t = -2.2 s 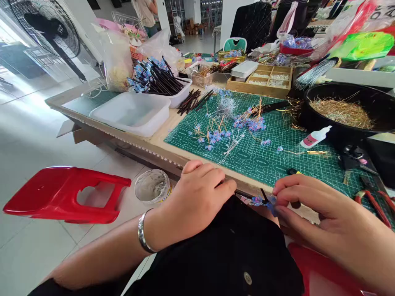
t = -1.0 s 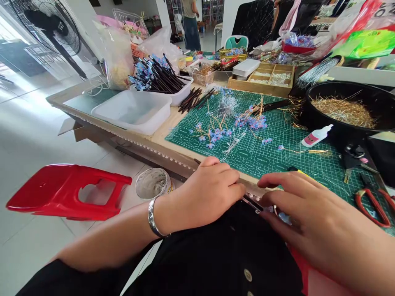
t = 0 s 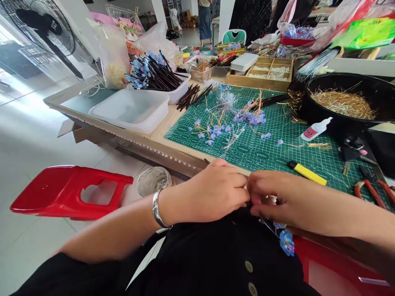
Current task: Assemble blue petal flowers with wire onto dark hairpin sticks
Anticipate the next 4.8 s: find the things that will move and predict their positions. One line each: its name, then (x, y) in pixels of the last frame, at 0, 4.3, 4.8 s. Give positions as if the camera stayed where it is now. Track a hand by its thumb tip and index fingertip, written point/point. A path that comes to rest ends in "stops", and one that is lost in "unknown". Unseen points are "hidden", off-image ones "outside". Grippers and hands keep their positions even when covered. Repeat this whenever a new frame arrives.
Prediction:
left hand: (245, 198)/(236, 203) (158, 100)/(155, 98) unknown
right hand: (252, 207)/(263, 212) (265, 218)/(262, 210) outside

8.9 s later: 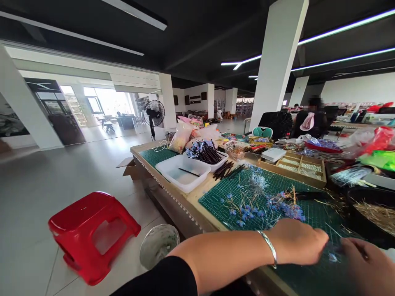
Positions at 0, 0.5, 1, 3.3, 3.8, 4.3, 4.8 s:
blue petal flower on wire: (332, 256) (330, 258) hidden hidden hidden outside outside
left hand: (320, 250)/(319, 247) (317, 247)/(317, 244) (366, 292)/(372, 288) unknown

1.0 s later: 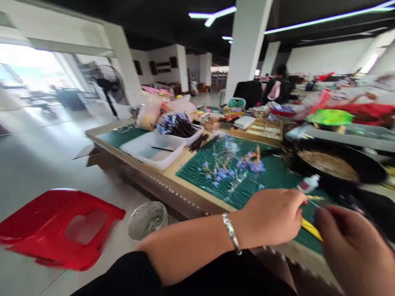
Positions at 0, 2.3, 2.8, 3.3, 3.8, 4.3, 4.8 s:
blue petal flower on wire: hidden hidden hidden (296, 246) (306, 275) (311, 281) outside

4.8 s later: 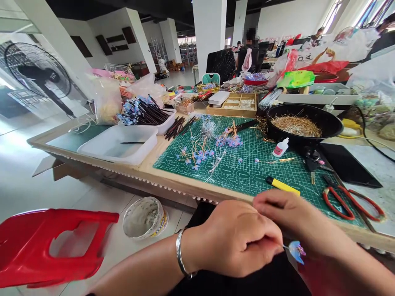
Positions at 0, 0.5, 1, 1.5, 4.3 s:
blue petal flower on wire: (296, 251) (262, 197) (271, 206) (281, 223) (268, 197)
left hand: (272, 234)/(270, 242) (249, 201)/(252, 207) (259, 210)/(252, 209) (262, 224)/(259, 228) (257, 206)/(250, 206)
right hand: (255, 216)/(258, 229) (261, 202)/(256, 203) (260, 233)/(252, 229) (251, 220)/(247, 232) (256, 223)/(247, 222)

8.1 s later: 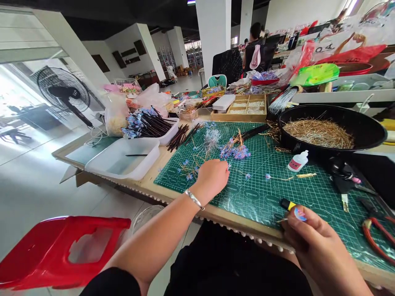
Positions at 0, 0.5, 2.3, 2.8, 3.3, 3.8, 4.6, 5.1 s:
blue petal flower on wire: (299, 214) (295, 218) (304, 238) outside outside outside outside (288, 264)
thin silver wire sprig: hidden (229, 165) hidden outside outside (314, 289) outside outside
left hand: (228, 171)/(224, 173) (229, 172)/(224, 168) (272, 290)/(262, 292) outside outside (282, 295)/outside outside (258, 258)/(265, 268)
right hand: (287, 210)/(297, 228) (285, 213)/(289, 228) (282, 236)/(295, 245) outside unknown

